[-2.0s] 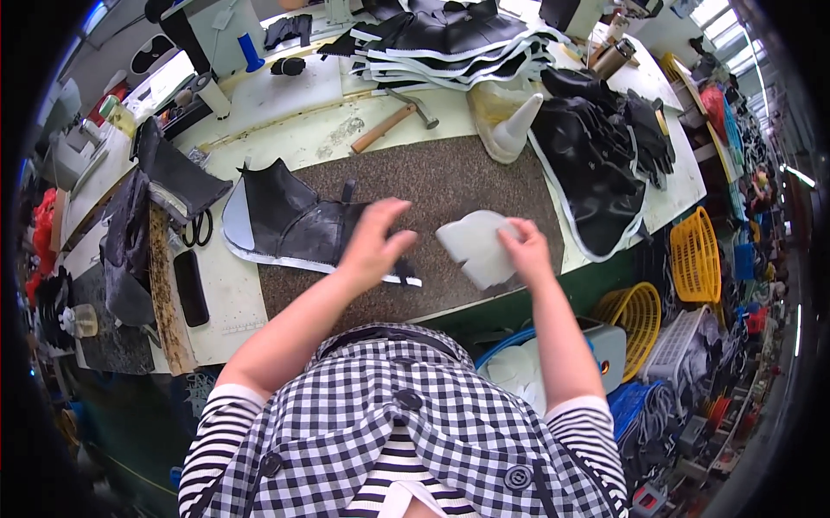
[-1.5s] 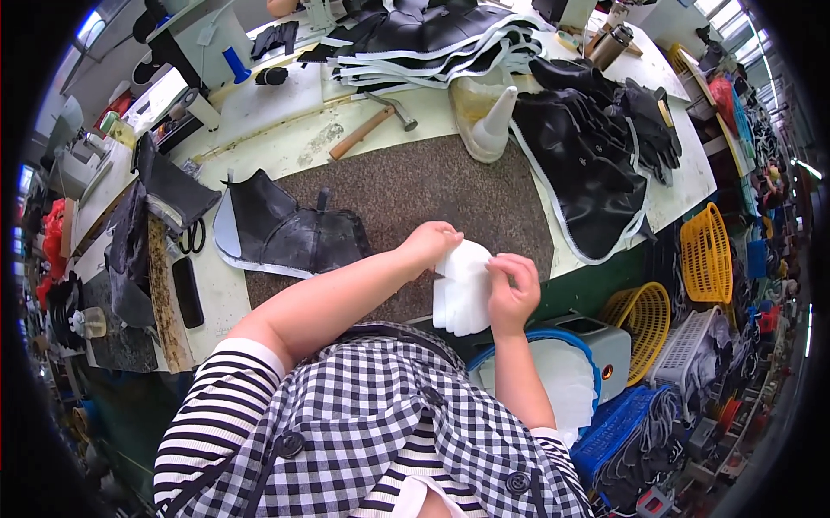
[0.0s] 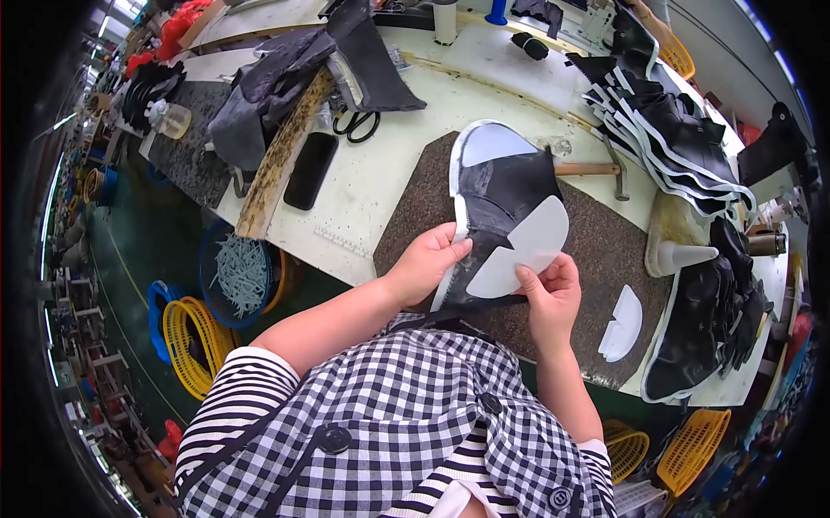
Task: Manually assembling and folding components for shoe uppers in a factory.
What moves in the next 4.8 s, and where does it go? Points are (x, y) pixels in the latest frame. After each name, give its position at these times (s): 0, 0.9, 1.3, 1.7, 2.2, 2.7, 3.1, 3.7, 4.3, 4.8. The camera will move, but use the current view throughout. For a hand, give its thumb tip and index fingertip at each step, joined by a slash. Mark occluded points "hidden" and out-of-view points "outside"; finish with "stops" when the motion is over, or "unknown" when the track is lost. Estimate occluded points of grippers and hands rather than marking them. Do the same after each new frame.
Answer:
black leather shoe upper with white edging: (497, 214) (497, 209) (496, 209) (497, 208) (505, 209) (494, 223) (484, 228) (471, 225) (470, 205) (443, 213)
white notched heel stiffener: (521, 249) (512, 245) (512, 246) (510, 246) (507, 248) (473, 256) (461, 273) (445, 284) (480, 251) (466, 257)
left hand: (471, 242)/(487, 236) (481, 250)/(498, 251) (481, 251)/(498, 250) (482, 249)/(497, 252) (479, 273)/(495, 251) (461, 280)/(464, 263) (456, 303)/(460, 286) (451, 246)/(458, 250) (471, 241)/(480, 250) (462, 249)/(476, 254)
right hand: (521, 268)/(532, 254) (513, 261)/(530, 245) (512, 262)/(530, 246) (511, 260)/(528, 246) (511, 266)/(556, 231) (471, 280)/(489, 268) (473, 283)/(481, 288) (460, 293)/(460, 288) (475, 273)/(515, 240) (473, 280)/(487, 248)

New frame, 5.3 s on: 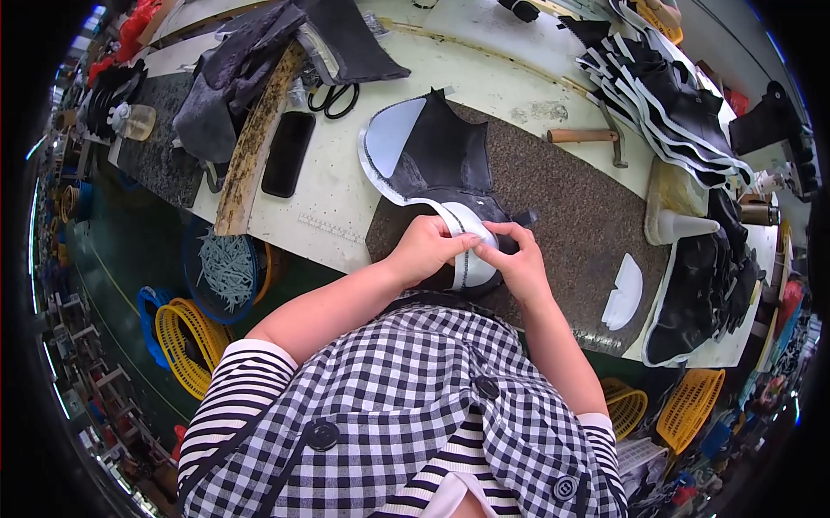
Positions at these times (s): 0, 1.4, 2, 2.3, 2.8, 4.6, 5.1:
black leather shoe upper with white edging: (447, 184) (463, 177) (475, 171) (467, 172) (477, 159) (462, 262) (451, 259)
white notched heel stiffener: (469, 241) (464, 231) (473, 220) (468, 222) (462, 210) hidden hidden
left hand: (476, 242)/(479, 239) (454, 232)/(456, 220) (462, 220)/(467, 216) (462, 222)/(464, 213) (468, 174)/(469, 167) (426, 230)/(424, 211) (432, 210)/(432, 191)
right hand: (480, 249)/(491, 228) (469, 233)/(482, 227) (476, 219)/(491, 230) (472, 223)/(492, 235) (473, 240)/(479, 222) (443, 222)/(452, 214) (439, 218)/(447, 208)

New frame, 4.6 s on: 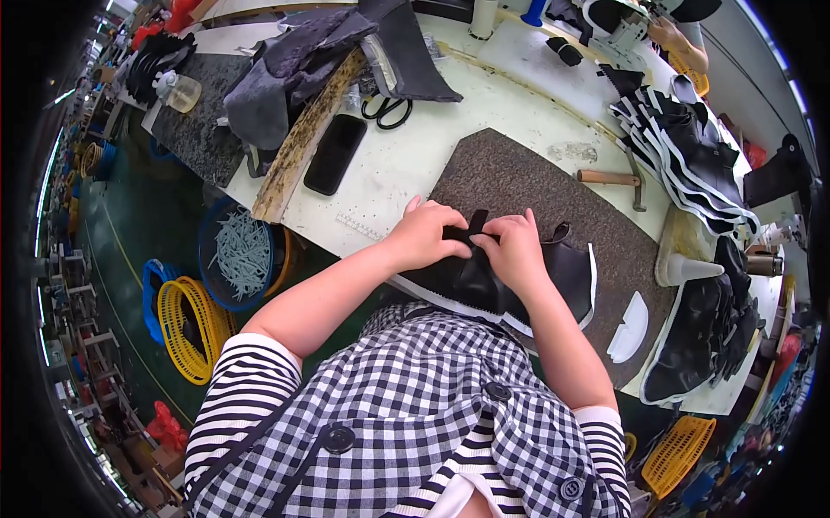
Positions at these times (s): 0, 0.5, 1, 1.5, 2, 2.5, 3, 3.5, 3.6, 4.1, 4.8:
black leather shoe upper with white edging: (490, 278) (492, 277) (493, 286) (508, 286) (510, 288) (492, 281) (479, 283) (482, 294) (487, 297) (501, 267) (489, 250)
left hand: (462, 244)/(462, 226) (474, 225)/(476, 207) (473, 230)/(480, 219) (468, 226)/(474, 222) (465, 223)/(473, 223) (471, 241)/(473, 215) (482, 237)/(486, 224) (491, 240)/(494, 239) (489, 238)/(495, 240) (481, 223)/(465, 202) (451, 229)/(458, 238)
right hand: (478, 239)/(486, 233) (476, 234)/(484, 226) (474, 242)/(480, 234) (468, 246)/(493, 233) (467, 247)/(495, 236) (484, 245)/(492, 234) (493, 247)/(505, 246) (487, 252)/(507, 253) (486, 253)/(507, 255) (505, 232)/(517, 226) (491, 200)/(495, 195)

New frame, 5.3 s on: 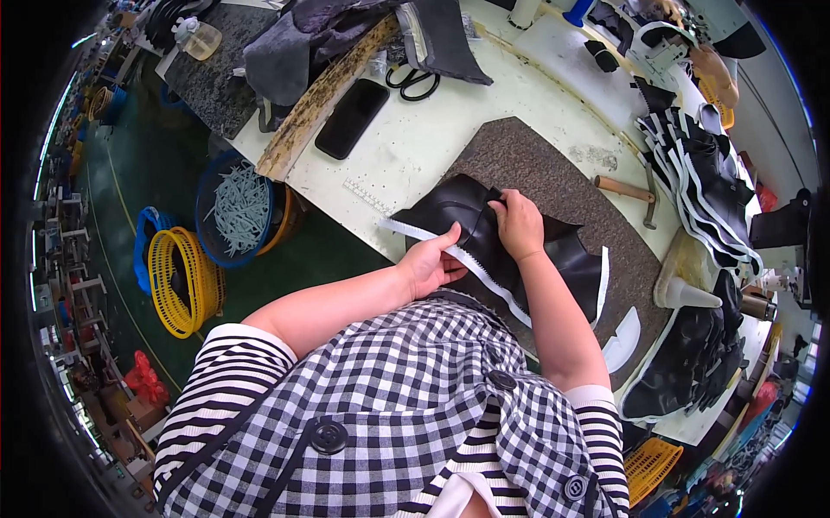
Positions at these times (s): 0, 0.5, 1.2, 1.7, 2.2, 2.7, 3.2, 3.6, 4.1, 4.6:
black leather shoe upper with white edging: (493, 246) (484, 260) (523, 259) stops
dark gray fleece boot lining with taped seam: (305, 41) (305, 41) (305, 41) (320, 43) (400, 59) (343, 87) (404, 190) (421, 198) (439, 206) (438, 202)
left hand: (458, 226)/(463, 244) (441, 229)/(452, 259) (275, 50)/(270, 49) (304, 22)/(302, 8) (360, 156)/(379, 116) (352, 121)/(399, 70) (351, 145)/(374, 110) (384, 136)/(402, 122) (418, 151)/(431, 139) (423, 134)/(428, 133)
right hand: (491, 204)/(503, 196) (498, 203)/(509, 198) (439, 134)/(441, 136) (366, 103)/(367, 107) (414, 57)/(416, 60) (381, 146)/(408, 120) (469, 161)/(479, 154) (457, 147)/(476, 138) (516, 128)/(520, 128) (513, 130)/(525, 140)

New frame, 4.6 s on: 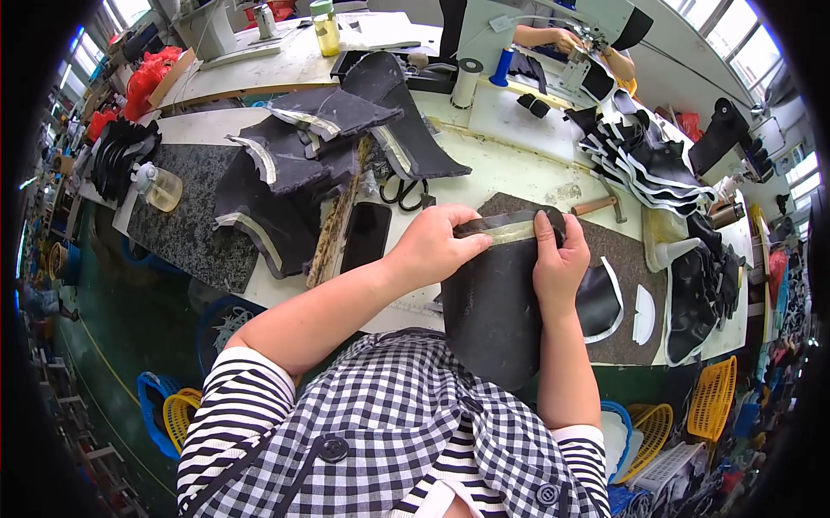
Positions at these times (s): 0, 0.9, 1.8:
left hand: (486, 243)/(481, 239) (502, 247)/(496, 242) (482, 269)/(473, 248)
right hand: (540, 216)/(545, 218) (548, 206)/(543, 208) (532, 209)/(528, 211)

